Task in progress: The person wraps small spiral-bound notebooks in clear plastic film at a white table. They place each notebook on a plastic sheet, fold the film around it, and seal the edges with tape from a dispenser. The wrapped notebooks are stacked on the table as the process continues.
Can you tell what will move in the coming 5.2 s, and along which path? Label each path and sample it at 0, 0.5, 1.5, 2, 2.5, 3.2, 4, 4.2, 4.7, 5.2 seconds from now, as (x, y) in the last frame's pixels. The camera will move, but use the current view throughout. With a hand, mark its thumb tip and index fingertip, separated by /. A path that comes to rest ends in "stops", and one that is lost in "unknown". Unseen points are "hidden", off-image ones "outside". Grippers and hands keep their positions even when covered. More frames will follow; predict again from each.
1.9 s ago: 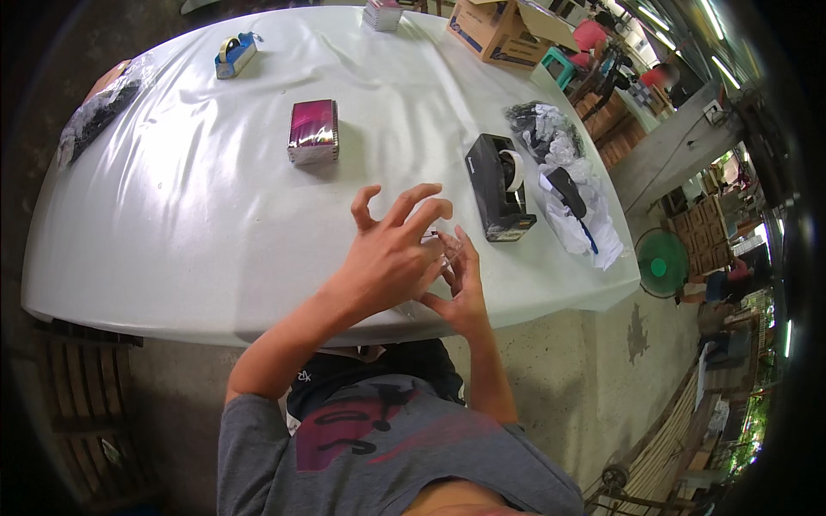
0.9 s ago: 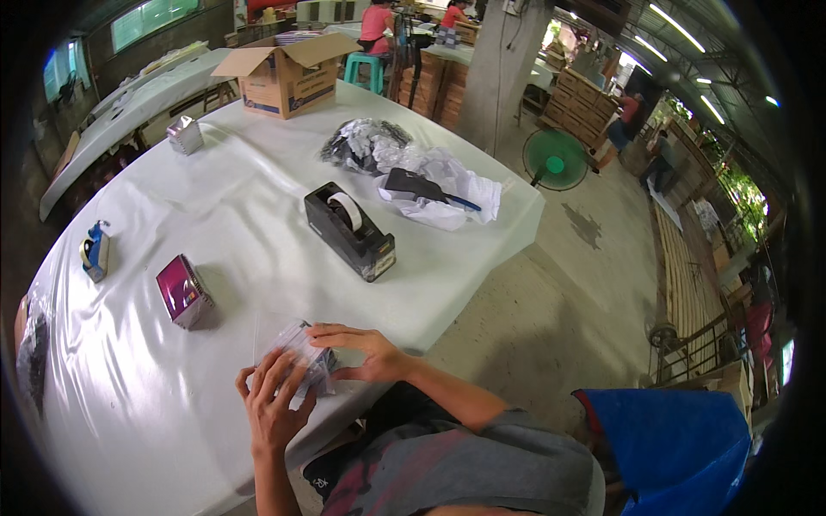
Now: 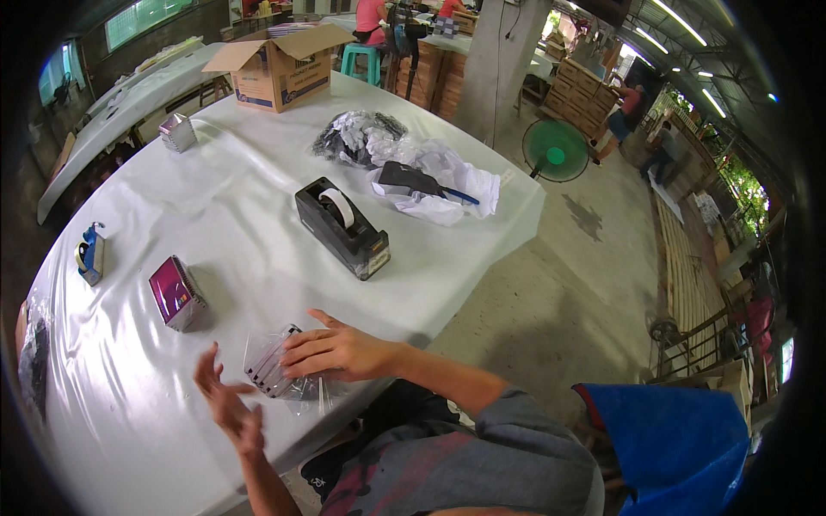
plastic-wrapped bundle of spiral notebooks: (281, 365) (281, 364) (297, 364) (295, 363) (296, 363) (293, 362) (299, 369) (300, 370) (291, 366) (291, 371)
left hand: (264, 398)/(252, 369) (237, 334)/(246, 330) (288, 409)/(279, 371) (283, 409)/(279, 372) (283, 406)/(281, 369) (283, 405)/(282, 369) (284, 413)/(287, 372) (285, 411)/(288, 371) (296, 415)/(304, 367) (297, 416)/(302, 368)
right hand: (317, 380)/(289, 376) (312, 380)/(291, 378) (383, 243)/(395, 222) (361, 238)/(369, 241) (370, 223)/(366, 231) (406, 251)/(408, 249) (291, 341)/(251, 280) (284, 353)/(244, 295) (288, 342)/(243, 282) (278, 362)/(222, 312)

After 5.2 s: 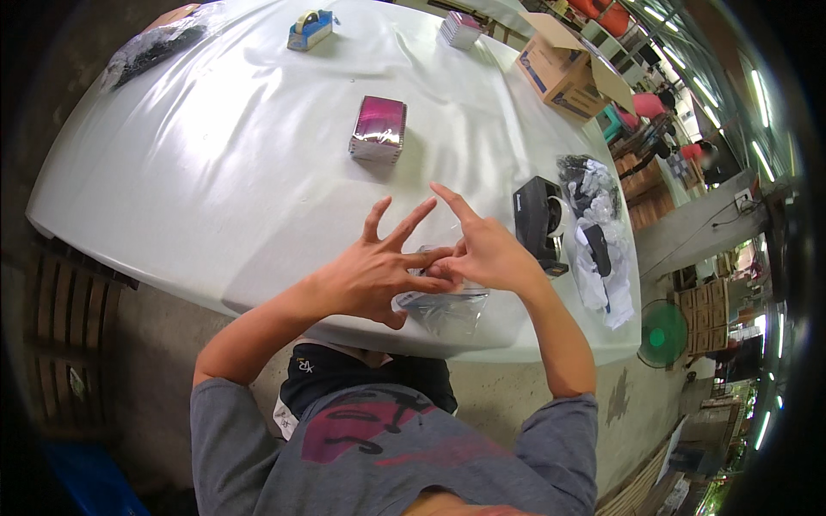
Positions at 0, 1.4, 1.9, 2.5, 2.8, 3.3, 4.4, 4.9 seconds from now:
plastic-wrapped bundle of spiral notebooks: (441, 284) (451, 283) (439, 283) (438, 281) (424, 272) (435, 280) (450, 282) (451, 277)
left hand: (393, 315)/(452, 292) (447, 284)/(444, 261) (445, 262)/(434, 254) (448, 247)/(439, 192) (446, 205)/(451, 195) (438, 250)/(428, 241) (438, 289)/(457, 263) (434, 296)/(455, 282)
right hand: (442, 268)/(439, 189) (472, 286)/(482, 263) (455, 267)/(457, 258) (444, 267)/(464, 216) (432, 258)/(431, 236) (444, 250)/(445, 246) (491, 328)/(482, 323) (556, 250)/(549, 257)

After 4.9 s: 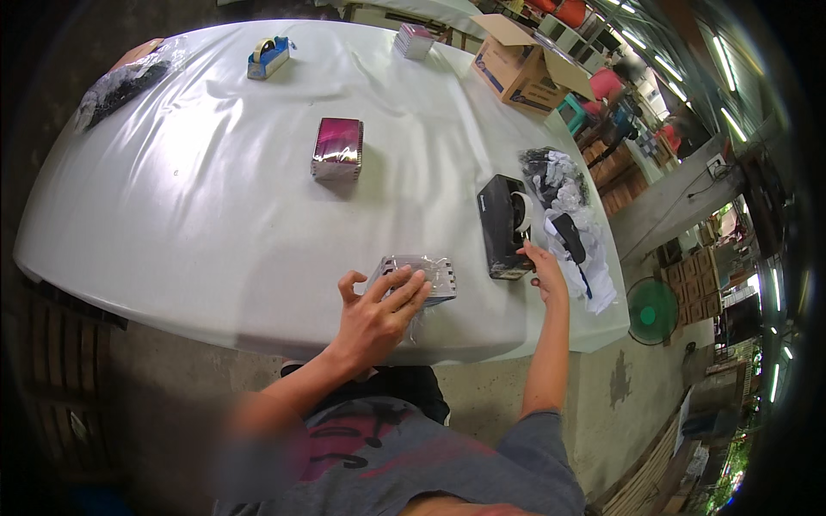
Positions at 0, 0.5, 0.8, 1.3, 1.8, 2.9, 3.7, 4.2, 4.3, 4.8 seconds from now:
plastic-wrapped bundle of spiral notebooks: (419, 284) (418, 284) (418, 282) (419, 284) (420, 282) (425, 289) (398, 294) stops
left hand: (406, 304)/(423, 288) (404, 304)/(422, 290) (405, 302)/(421, 291) (416, 303)/(415, 272) (409, 311)/(423, 277) (424, 311)/(443, 252) (393, 316)/(383, 260) (368, 342)/(327, 260) (387, 355)/(336, 265) (365, 357)/(326, 263)
right hand: (527, 244)/(521, 253) (546, 275)/(538, 280) (532, 295)/(531, 294) (480, 301)/(452, 313) (427, 291)/(407, 307) (398, 311)/(395, 321) (415, 323)/(435, 276) (536, 315)/(521, 257) (490, 331)/(470, 268) (442, 341)/(437, 281)

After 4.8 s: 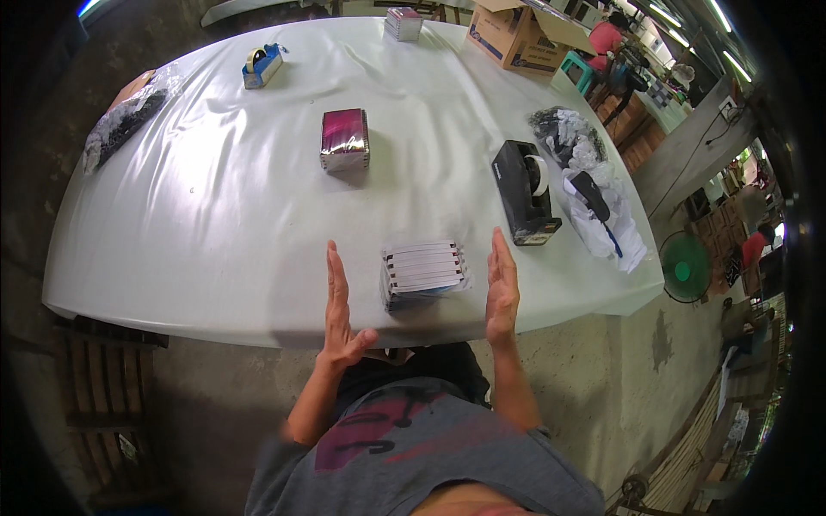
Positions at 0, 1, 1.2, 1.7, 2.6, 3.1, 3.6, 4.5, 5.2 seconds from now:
left hand: (390, 338)/(341, 250) (387, 317)/(426, 273) (383, 314)/(422, 274) (380, 311)/(421, 274) (377, 313)/(421, 270) (377, 315)/(422, 272) (379, 311)/(420, 271) (378, 324)/(440, 279) (379, 326)/(444, 281)
right hand: (465, 312)/(455, 253) (464, 291)/(447, 256) (426, 256)/(410, 242) (427, 235)/(415, 197) (538, 190)/(547, 181) (539, 206)/(537, 218) (543, 207)/(538, 208) (502, 236)/(510, 170) (460, 259)/(456, 181)

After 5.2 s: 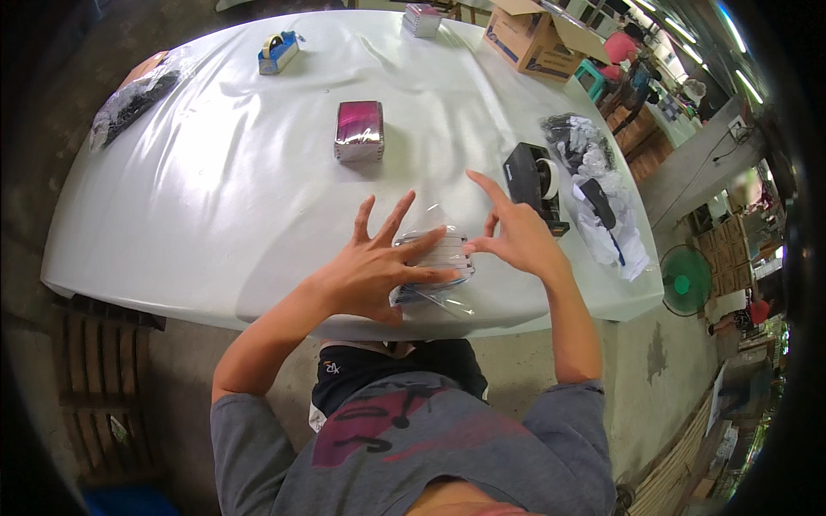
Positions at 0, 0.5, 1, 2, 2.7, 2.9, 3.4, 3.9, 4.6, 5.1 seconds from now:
plastic-wrapped bundle of spiral notebooks: (432, 264) (432, 263) (441, 274) (431, 275) (421, 277) (421, 280) (422, 265) (419, 263) (426, 263) (413, 259)
left hand: (388, 318)/(457, 277) (407, 306)/(432, 276) (455, 282)/(460, 251) (431, 249)/(420, 242) (419, 243)/(408, 231) (410, 245)/(407, 244) (412, 222)/(410, 226) (411, 219)/(406, 223) (416, 226)/(415, 203) (408, 264)/(423, 182)
right hand: (472, 257)/(474, 180) (454, 279)/(443, 272) (432, 295)/(450, 266) (438, 265)/(468, 200) (422, 249)/(423, 248) (424, 246)/(426, 245) (424, 229)/(428, 227) (420, 222)/(423, 223) (427, 232)/(433, 226) (420, 248)/(420, 238)

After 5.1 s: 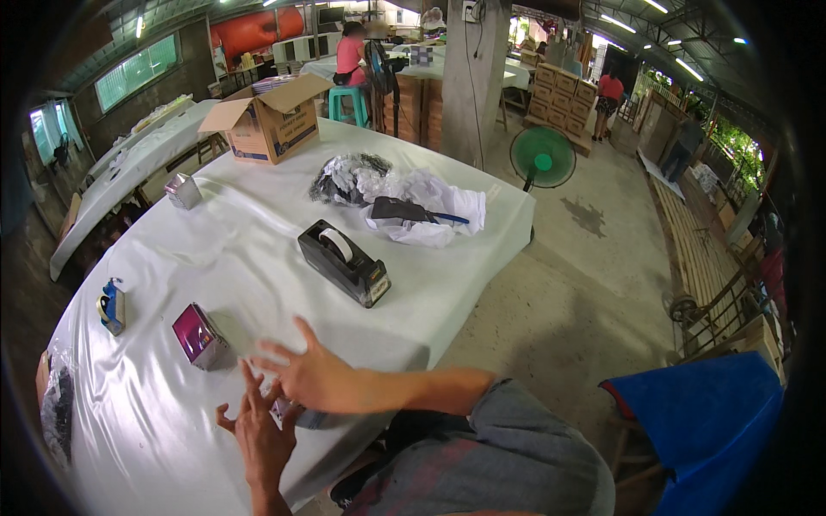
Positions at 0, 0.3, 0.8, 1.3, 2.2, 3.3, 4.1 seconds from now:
plastic-wrapped bundle of spiral notebooks: (292, 406) (303, 386) (303, 392) (303, 390) (303, 389) (301, 390) (318, 389)
left hand: (295, 411)/(239, 361) (291, 409)/(289, 391) (295, 417)/(292, 397) (297, 414)/(293, 393) (297, 415)/(293, 394) (310, 412)/(285, 385) (326, 425)/(299, 388)
right hand: (290, 394)/(285, 386) (321, 408)/(296, 388) (357, 280)/(361, 251) (357, 261)/(364, 273) (420, 284)/(420, 284) (302, 386)/(304, 404) (342, 409)/(349, 410)

